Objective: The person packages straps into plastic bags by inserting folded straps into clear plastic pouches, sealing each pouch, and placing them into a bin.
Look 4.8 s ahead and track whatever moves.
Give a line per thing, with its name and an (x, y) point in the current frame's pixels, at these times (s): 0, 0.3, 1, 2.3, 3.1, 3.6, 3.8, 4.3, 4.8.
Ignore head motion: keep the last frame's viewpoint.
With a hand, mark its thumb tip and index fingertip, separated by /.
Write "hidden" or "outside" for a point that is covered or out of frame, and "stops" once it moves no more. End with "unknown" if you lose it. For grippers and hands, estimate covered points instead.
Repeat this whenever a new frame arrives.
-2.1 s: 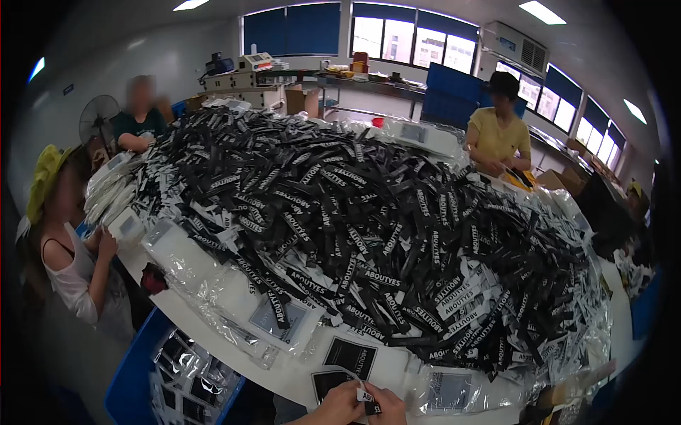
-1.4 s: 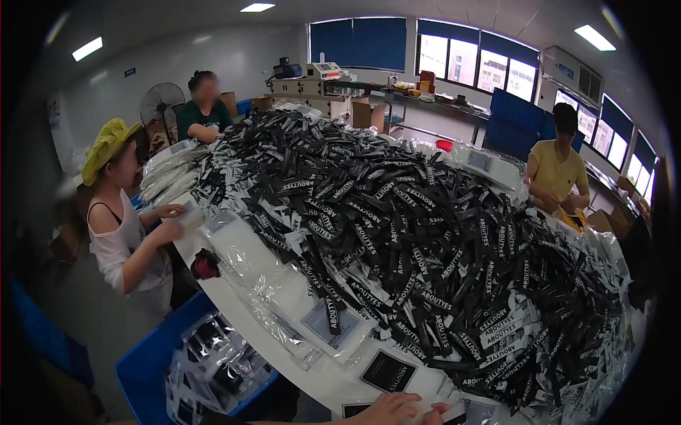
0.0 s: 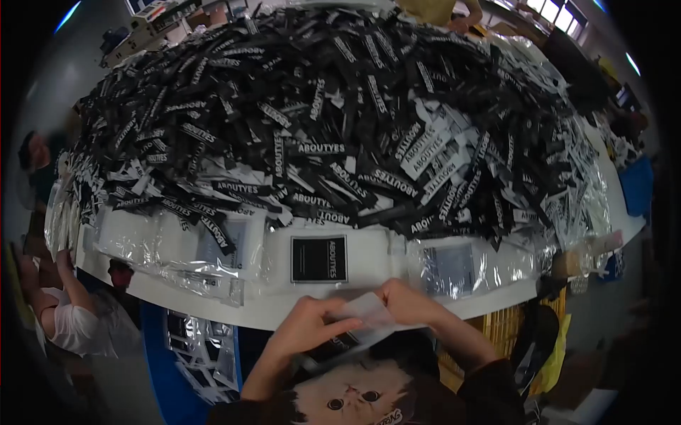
clear pouch with black label: (346, 333) (344, 317) (202, 345) hidden hidden hidden hidden hidden hidden
clear pouch with black label: (334, 258) (334, 258) (334, 258) (305, 252) (318, 277) (312, 276) (310, 284) (349, 287) (348, 298)
pair of black and white straps: (367, 322) (351, 305) hidden hidden hidden hidden hidden hidden hidden
pair of black and white straps: hidden hidden (308, 185) (417, 319) (372, 307) (353, 308) (349, 322) (414, 310) (421, 284)
left hand: (352, 322)/(348, 315) (340, 292)/(343, 292) (185, 360)/(191, 344) (302, 278)/(305, 273) (336, 303)/(334, 296) (335, 304)/(332, 295) (338, 311)/(337, 296) (372, 328)/(362, 309) (371, 318)/(352, 269)
right hand: (363, 313)/(369, 317) (361, 298)/(357, 297) (320, 223)/(320, 209) (394, 298)/(395, 303) (343, 314)/(351, 310) (346, 309)/(340, 278) (345, 314)/(333, 286) (379, 312)/(375, 298) (401, 283)/(398, 272)

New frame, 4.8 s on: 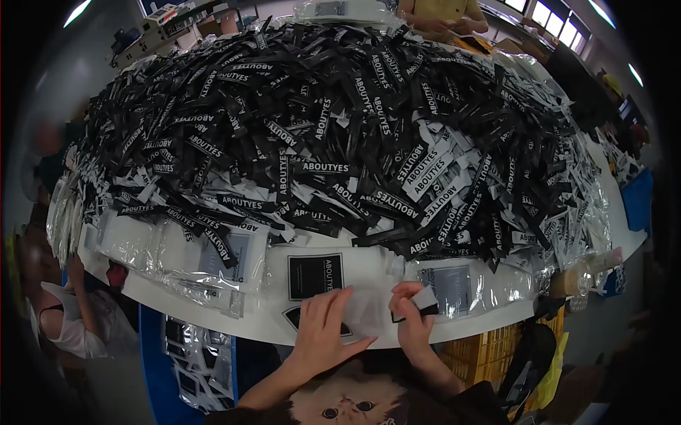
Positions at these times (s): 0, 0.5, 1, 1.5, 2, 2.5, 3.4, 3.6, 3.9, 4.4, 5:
clear pouch with black label: (346, 316) (336, 325) (334, 324) (322, 345) (330, 348) (332, 335) hidden hidden hidden hidden hidden
clear pouch with black label: (332, 275) (332, 275) (332, 275) (332, 275) (332, 275) (332, 275) (332, 275) (332, 275) (332, 275) (313, 285) (326, 336)
pair of black and white straps: (417, 304) (400, 298) (382, 309) (351, 336) (346, 347) hidden hidden hidden hidden hidden hidden
pair of black and white straps: hidden hidden hidden hidden hidden hidden (415, 170) (427, 188) (442, 214) (412, 320) (413, 322)
left hand: (367, 336)/(350, 289) (373, 336)/(350, 296) (363, 335)/(345, 299) (325, 319)/(326, 318) (339, 341)/(336, 330) (332, 329)/(333, 324) (213, 360)/(227, 360) (322, 332)/(325, 326) (354, 310)/(349, 280) (345, 307)/(344, 285) (347, 343)/(346, 325)
right hand: (398, 302)/(395, 291) (401, 292)/(392, 289) (363, 306)/(355, 296) (364, 321)/(361, 322) (354, 352)/(348, 345) (342, 334)/(341, 331) (413, 200)/(402, 184) (436, 216)/(421, 204) (444, 219)/(445, 204) (394, 306)/(397, 302) (391, 316)/(393, 310)

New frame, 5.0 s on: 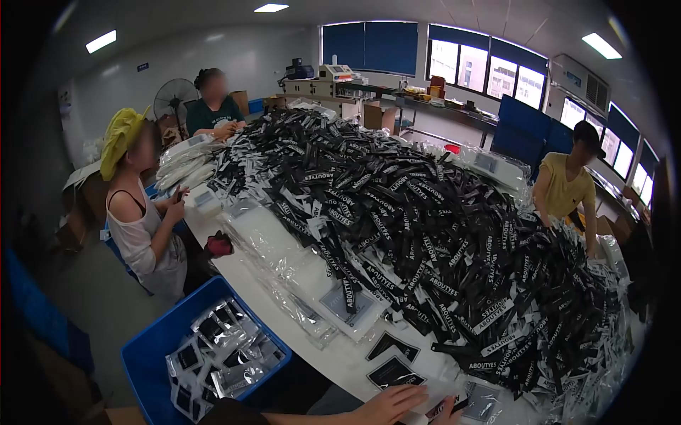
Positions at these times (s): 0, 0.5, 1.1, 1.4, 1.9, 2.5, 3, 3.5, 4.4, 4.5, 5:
clear pouch with black label: (404, 382) (385, 384) (385, 380) (399, 391) (397, 383) (396, 383) (401, 403) (384, 403) (241, 361) (208, 334) hidden
pair of black and white straps: (451, 406) (416, 406) (417, 412) (457, 405) (473, 368) (441, 373) (420, 400) (400, 402) hidden hidden hidden
left hand: (414, 393)/(419, 382) (390, 401)/(390, 394) (398, 403)/(394, 384) (443, 413)/(453, 390) (416, 401)/(418, 366) (402, 366)/(402, 360) (419, 382)/(415, 384) (406, 394)/(400, 391) (216, 335)/(229, 341) (189, 335)/(192, 344) (249, 318)/(241, 307)
right hand: (439, 396)/(442, 393) (395, 398)/(397, 392) (412, 401)/(413, 396) (431, 400)/(432, 393) (472, 364)/(463, 360) (426, 374)/(428, 363) (438, 401)/(432, 400) (401, 404)/(401, 403) (382, 388)/(377, 385) (382, 397)/(379, 394) (374, 393)/(371, 389)

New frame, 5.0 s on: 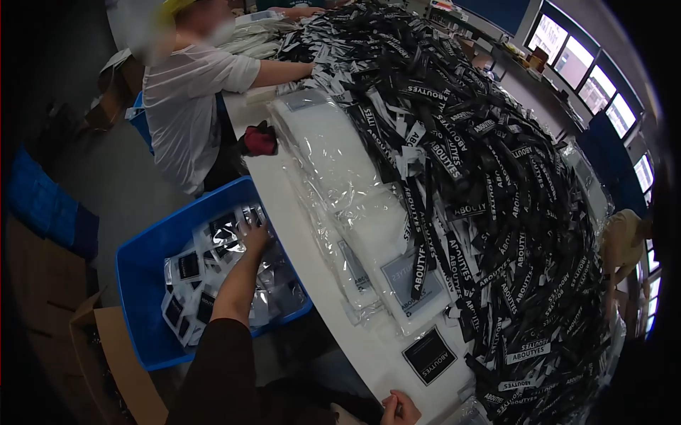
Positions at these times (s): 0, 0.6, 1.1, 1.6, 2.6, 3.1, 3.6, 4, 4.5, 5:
clear pouch with black label: (436, 368) (436, 368) (436, 368) (436, 368) (435, 366) (423, 383) (429, 368) (423, 380) (426, 408) (411, 403)
pair of black and white straps: hidden hidden hidden (543, 352) (474, 406) (455, 415) (447, 415) outside outside (474, 424)
left hand: (274, 236)/(267, 220) (215, 272)/(208, 267) (449, 400)/(470, 386) (424, 396)/(455, 381) (436, 375)/(454, 366) (416, 406)/(450, 396) (424, 401)/(427, 392) (420, 408)/(429, 397) outside outside/(461, 390)
right hand: (391, 394)/(391, 388) (393, 403)/(396, 397) (502, 360)/(513, 350) (538, 349)/(544, 351) (475, 394)/(480, 391) (450, 404)/(442, 406) (426, 409)/(437, 403) (436, 411)/(459, 397) (456, 420)/(463, 415) (478, 420)/(479, 409)

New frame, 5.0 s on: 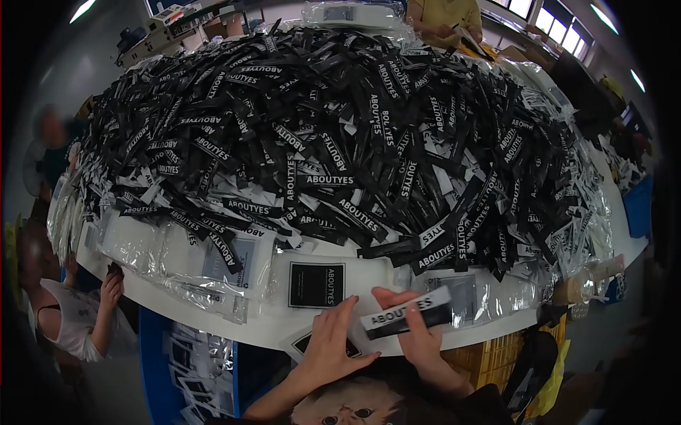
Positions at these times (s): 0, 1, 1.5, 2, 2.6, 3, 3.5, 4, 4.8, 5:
clear pouch with black label: (335, 342) (330, 363) (330, 349) (219, 373) hidden hidden hidden hidden hidden hidden
clear pouch with black label: (331, 286) (331, 286) (331, 286) (331, 286) (331, 286) (331, 286) (328, 287) (339, 285) (339, 307) (331, 311)
pair of black and white straps: (408, 314) (344, 361) hidden hidden hidden hidden hidden hidden hidden hidden
pair of black and white straps: hidden hidden hidden hidden hidden hidden (365, 255) (412, 324) (401, 330) (392, 314)
left hand: (375, 354)/(353, 298) (335, 347)/(331, 345) (325, 333)/(326, 328) (196, 366)/(204, 362) (356, 321)/(352, 296) (356, 319)/(352, 293) (351, 317)/(348, 293) (333, 305)/(332, 292) (356, 330)/(357, 314) (352, 334)/(351, 317)
right hand: (407, 308)/(392, 299) (345, 354)/(340, 354) (337, 342)/(331, 335) (361, 265)/(359, 251) (374, 213)/(379, 212) (350, 251)/(355, 238) (376, 279)/(378, 255) (382, 311)/(387, 301) (374, 325)/(381, 316) (371, 329)/(376, 319)

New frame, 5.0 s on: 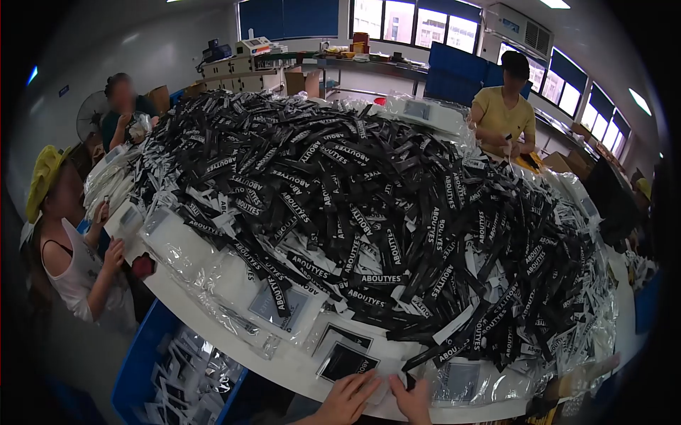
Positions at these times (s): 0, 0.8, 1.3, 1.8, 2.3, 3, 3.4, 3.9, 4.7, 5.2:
clear pouch with black label: (359, 369) (348, 374) (347, 389) (363, 386) (352, 393) (354, 400) (338, 405) hidden hidden hidden
clear pouch with black label: (351, 339) (351, 339) (351, 339) (351, 339) (351, 339) (351, 339) (351, 339) (351, 339) (351, 339) (352, 353)
pair of black and white straps: (409, 380) (390, 392) (426, 390) (421, 371) (382, 383) hidden hidden hidden hidden hidden
pair of black and white straps: hidden hidden hidden hidden hidden hidden hidden (445, 325) (458, 331) (406, 408)
left hand: (370, 391)/(375, 377) (370, 395)/(368, 384) (399, 416)/(401, 374) (384, 406)/(375, 356) (352, 377)/(352, 375) (352, 392)/(355, 390) (324, 389)/(325, 397) (195, 391)/(208, 388) (362, 377)/(365, 362) (352, 372)/(352, 366)
right hand: (389, 389)/(394, 383) (377, 387)/(381, 377) (396, 395)/(394, 384) (422, 367)/(417, 357) (403, 373)/(404, 360) (364, 398)/(360, 391) (356, 400)/(355, 395) (458, 325)/(449, 312) (451, 327)/(451, 323) (394, 398)/(397, 400)

